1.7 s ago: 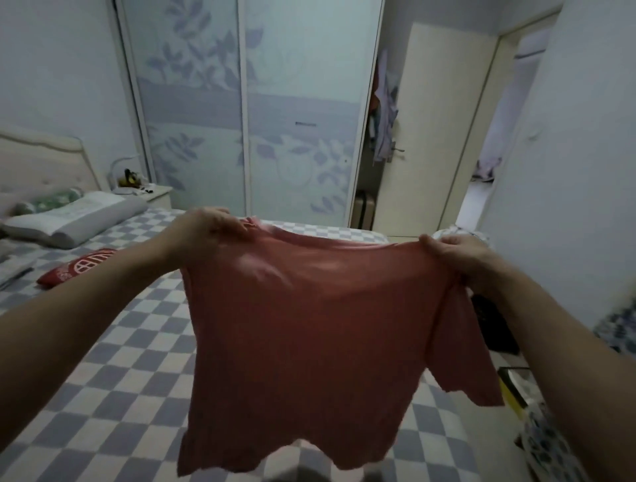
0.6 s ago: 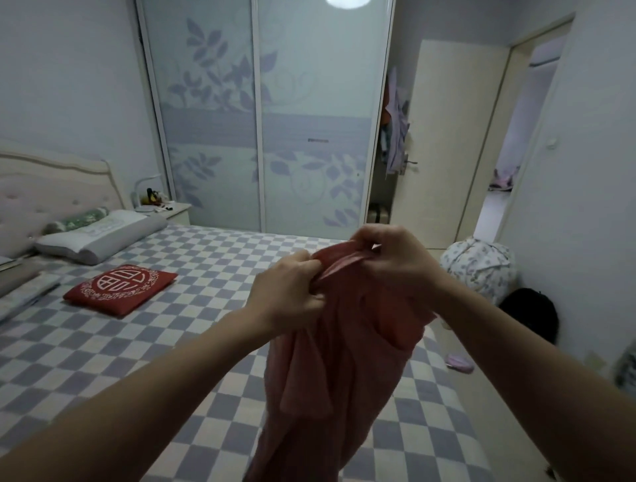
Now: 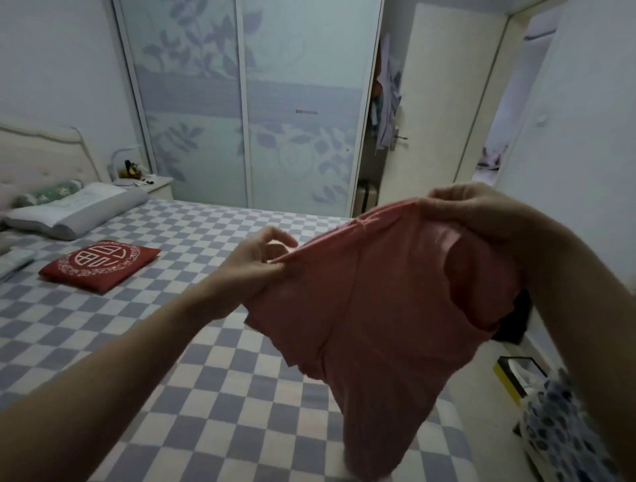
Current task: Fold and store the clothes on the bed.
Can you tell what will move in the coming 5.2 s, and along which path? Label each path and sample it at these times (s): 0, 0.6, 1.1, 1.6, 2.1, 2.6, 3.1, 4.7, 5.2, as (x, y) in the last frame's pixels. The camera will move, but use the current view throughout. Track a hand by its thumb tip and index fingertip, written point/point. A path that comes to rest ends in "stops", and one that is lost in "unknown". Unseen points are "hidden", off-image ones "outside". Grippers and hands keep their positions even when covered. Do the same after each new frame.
pink T-shirt: (388, 318) (318, 379) (312, 345) (321, 373) (333, 345) (329, 479) (326, 479) outside outside
left hand: (305, 268)/(301, 253) (286, 386)/(291, 382) (284, 296)/(299, 298) (265, 290)/(247, 260) (291, 336)/(294, 335) (289, 466)/(281, 466) outside unknown
right hand: (418, 197)/(412, 210) (333, 302)/(319, 282) (350, 291)/(338, 296) (363, 299)/(361, 294) (385, 346)/(374, 338) (366, 481)/outside outside outside outside

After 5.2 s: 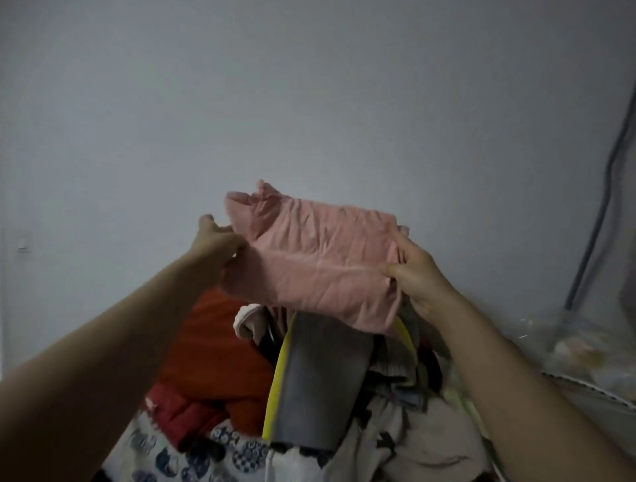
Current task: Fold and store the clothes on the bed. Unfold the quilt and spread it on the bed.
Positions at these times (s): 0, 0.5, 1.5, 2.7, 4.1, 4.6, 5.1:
pink T-shirt: (313, 260) (308, 301) hidden hidden hidden hidden hidden
left hand: (243, 243)/(230, 225) (139, 323)/(153, 306) unknown
right hand: (379, 267)/(385, 225) (191, 291)/(185, 286) unknown

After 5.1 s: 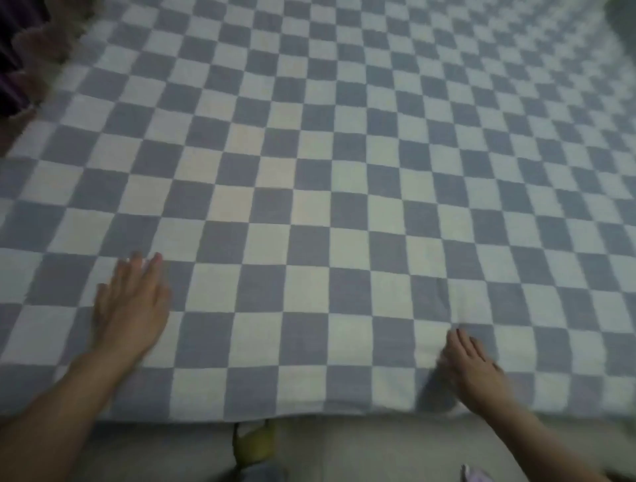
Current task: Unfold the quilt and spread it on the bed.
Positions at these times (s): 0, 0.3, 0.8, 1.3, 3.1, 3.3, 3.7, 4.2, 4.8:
white leaf-print quilt: outside outside hidden hidden outside outside outside outside (532, 212)
left hand: (167, 285)/(158, 259) (471, 293)/(456, 259) outside outside outside outside unknown
right hand: (444, 349)/(457, 324) (632, 420)/(616, 395) outside outside outside outside unknown

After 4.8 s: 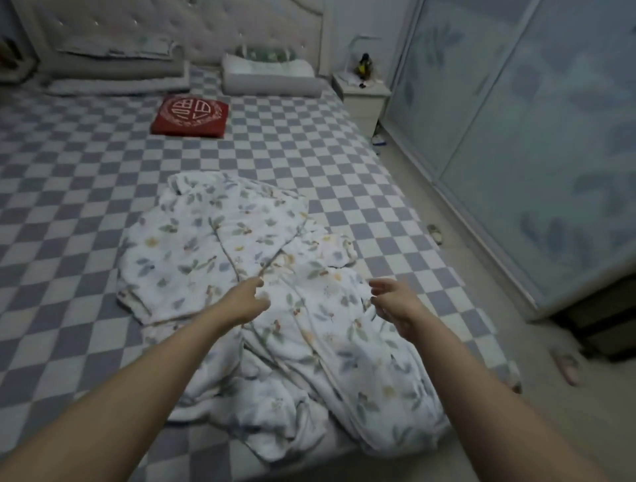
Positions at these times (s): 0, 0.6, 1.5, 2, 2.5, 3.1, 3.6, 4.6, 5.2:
white leaf-print quilt: (273, 298) (273, 298) (273, 298) (273, 298) (273, 298) (273, 298) (273, 298) (311, 239) (323, 216)
left hand: (269, 296)/(261, 278) (416, 335)/(407, 324) (542, 256)/(534, 249) (600, 233)/(588, 227) (504, 202)/(491, 198) (401, 199)/(387, 196) (362, 238)/(343, 240) (400, 153)/(381, 136) (425, 116)/(415, 122)
right hand: (378, 303)/(370, 285) (542, 352)/(533, 336) (621, 285)/(615, 273) outside (553, 197)/(552, 186) (432, 168)/(422, 164) (386, 182)/(383, 181) (395, 63)/(388, 67) (420, 21)/(405, 36)

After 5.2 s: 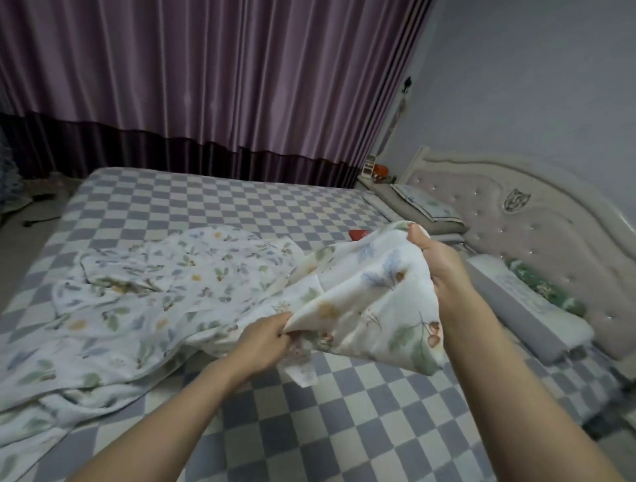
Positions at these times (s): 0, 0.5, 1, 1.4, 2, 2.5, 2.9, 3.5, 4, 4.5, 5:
white leaf-print quilt: (204, 303) (192, 333) (244, 328) (254, 323) (324, 323) (461, 353) (598, 357) outside (600, 306) (569, 288) (561, 310)
left hand: (297, 330)/(301, 332) (247, 300)/(239, 325) (268, 338)/(270, 350) (362, 356)/(324, 310) (404, 335)/(417, 314) (412, 316)/(401, 312) (492, 255)/(485, 256) (592, 239)/(590, 235) (605, 270)/(600, 275) (583, 268)/(585, 260) (584, 299)/(574, 268)
right hand: (405, 224)/(393, 235) (366, 296)/(359, 303) (344, 308)/(342, 290) (339, 279)/(336, 256) (421, 300)/(412, 296) (633, 380)/(633, 375) outside outside outside (605, 268)/(596, 254) (583, 249)/(594, 242)

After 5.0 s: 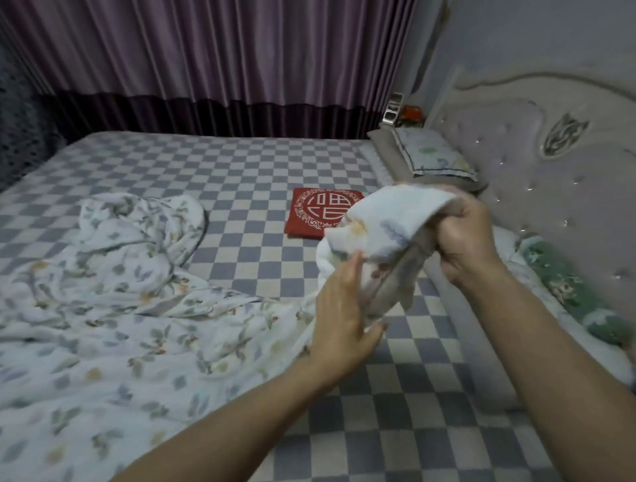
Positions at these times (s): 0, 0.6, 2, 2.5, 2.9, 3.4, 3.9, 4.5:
white leaf-print quilt: (159, 328) (161, 310) (332, 315) (332, 315) (332, 315) (332, 315) (332, 315) (298, 317)
red cushion with white emblem: (323, 211) (323, 211) (327, 212) (337, 240) (377, 235) (457, 241) (500, 199) (491, 198)
left hand: (387, 316)/(359, 250) (332, 278)/(345, 253) (313, 270)/(304, 259) (311, 257)/(310, 264) (372, 234)/(369, 229) (434, 229)/(425, 222) (463, 261)/(453, 245) (456, 279)/(443, 271)
right hand: (413, 212)/(412, 193) (362, 281)/(348, 272) (347, 224)/(357, 228) (361, 259)/(366, 259) (410, 244)/(412, 248) (522, 228)/(504, 234) (524, 200)/(540, 189) (504, 234)/(520, 212)

